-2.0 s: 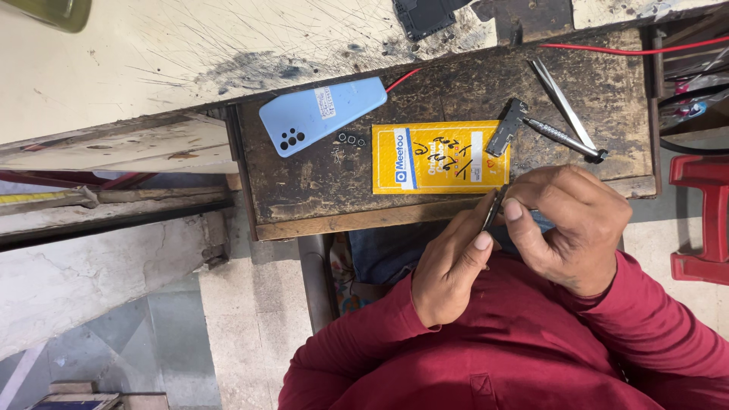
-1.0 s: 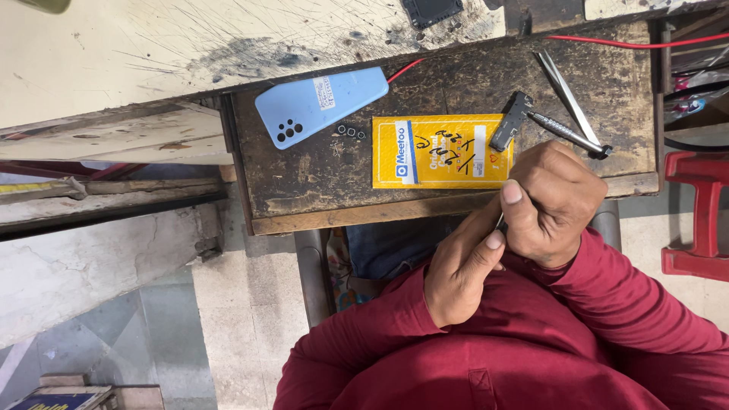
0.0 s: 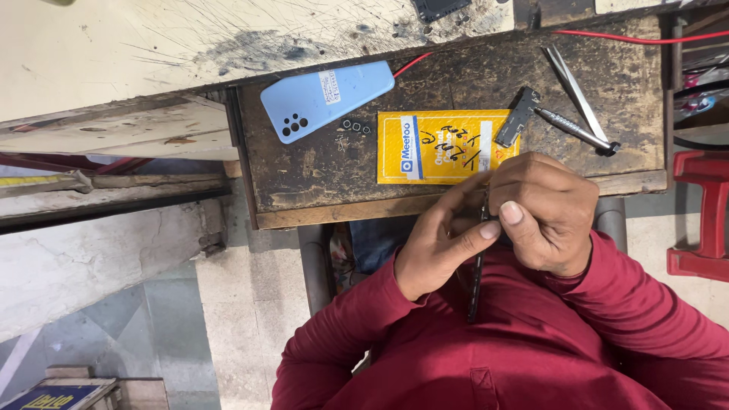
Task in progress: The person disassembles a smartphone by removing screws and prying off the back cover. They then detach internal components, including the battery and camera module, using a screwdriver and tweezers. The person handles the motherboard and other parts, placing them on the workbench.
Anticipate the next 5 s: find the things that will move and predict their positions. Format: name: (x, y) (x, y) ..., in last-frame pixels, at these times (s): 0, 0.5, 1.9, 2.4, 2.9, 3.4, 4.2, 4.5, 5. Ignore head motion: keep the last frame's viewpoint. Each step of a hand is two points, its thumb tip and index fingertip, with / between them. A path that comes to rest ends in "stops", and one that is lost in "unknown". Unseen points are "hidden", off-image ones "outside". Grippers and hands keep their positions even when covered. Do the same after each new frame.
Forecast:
black phone frame with silver plate: (480, 257) (479, 269) (481, 283) (475, 266) (463, 250) (446, 229) (414, 190) (417, 191) (430, 202)
green-backed display panel with orange flex cable: (482, 257) (482, 269) (484, 283) (492, 275) (512, 261) (471, 228) (434, 164) (438, 171) (450, 189)
left hand: (491, 230)/(492, 179) (491, 250)/(491, 192) (495, 262)/(493, 203) (482, 253)/(479, 191) (466, 258)/(451, 175) (478, 257)/(422, 147) (447, 194)/(366, 122) (453, 195)/(358, 126) (478, 215)/(375, 142)
right hand: (501, 199)/(497, 206) (483, 216)/(486, 222) (485, 235)/(492, 241) (491, 245)/(508, 249) (534, 221)/(531, 216) (514, 218)/(526, 164) (486, 253)/(486, 223) (500, 252)/(488, 214) (490, 241)/(499, 192)

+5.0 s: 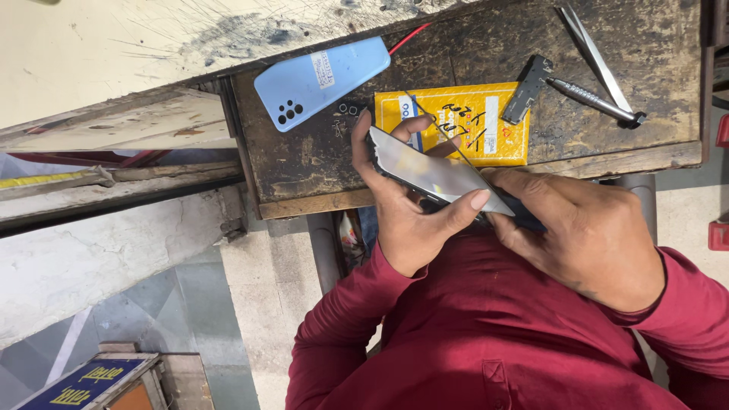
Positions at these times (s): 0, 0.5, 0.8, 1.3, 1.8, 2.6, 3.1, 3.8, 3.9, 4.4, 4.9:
black phone frame with silver plate: (431, 186) (443, 178) (449, 181) (454, 192) (478, 199) (488, 215) (446, 204) (394, 173) (398, 170) (401, 165) (382, 173)
green-backed display panel with orange flex cable: (452, 171) (454, 162) (458, 166) (463, 168) (479, 169) (526, 155) (616, 104) outside outside outside outside
left hand: (482, 198)/(371, 123) (488, 208)/(382, 124) (491, 212)/(390, 129) (495, 218)/(404, 126) (507, 228)/(423, 133) (511, 256)/(450, 139) (470, 244)/(381, 139) (413, 200)/(319, 124) (417, 196)/(326, 120) (430, 195)/(342, 112) (388, 209)/(319, 105)
right hand: (497, 224)/(505, 172) (499, 208)/(501, 173) (503, 213)/(502, 175) (492, 189)/(493, 159) (492, 180)/(504, 158) (532, 133)/(551, 124) (656, 69)/(652, 77) (591, 1)/outside outside outside (434, 97)/(425, 64)

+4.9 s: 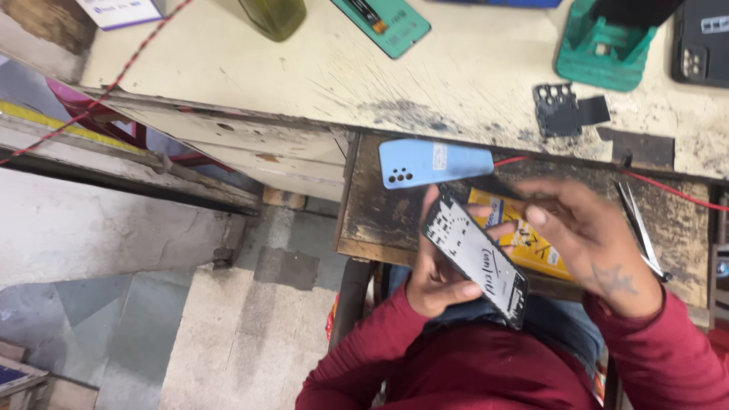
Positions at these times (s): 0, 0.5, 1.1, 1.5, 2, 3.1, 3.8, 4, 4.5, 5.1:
black phone frame with silver plate: (475, 257) (511, 260) (524, 253) (518, 253) (527, 249) (503, 241) (516, 247) (519, 250) (524, 261) (540, 261)
metal tweezers: (638, 225) (638, 225) (638, 225) (638, 225) (638, 225) (644, 215) (715, 266) (717, 275) (641, 298) (637, 280)
left hand: (476, 289)/(434, 188) (502, 269)/(544, 200) (496, 232)/(567, 208) (491, 243)/(562, 215) (496, 239)/(564, 212) (462, 216)/(520, 198) (503, 223)/(537, 207) (507, 231)/(533, 222) (510, 236)/(520, 231) (513, 240)/(515, 224)
right hand: (530, 216)/(522, 190) (561, 313)/(542, 300) (562, 314)/(552, 293) (554, 294)/(552, 286) (562, 290)/(570, 278) (648, 227)/(662, 225) (680, 264)/(677, 259) (660, 254)/(668, 254) (587, 280)/(582, 264) (588, 264)/(584, 251)

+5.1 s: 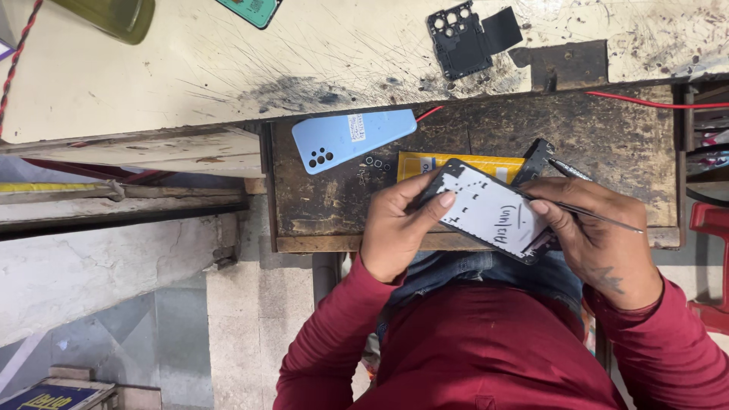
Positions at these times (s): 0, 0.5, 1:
black phone frame with silver plate: (484, 211) (478, 198) (479, 196)
metal tweezers: (587, 212) (594, 168) (549, 154)
black and silver precision screwdriver: (579, 175) (600, 172) (630, 146)
small black speaker module: (533, 162) (538, 157) (547, 144)
left hand: (448, 196)/(453, 176) (430, 183)/(429, 153) (436, 184)/(431, 153)
right hand: (536, 203)/(530, 189) (586, 178)/(611, 165) (545, 179)/(557, 147)

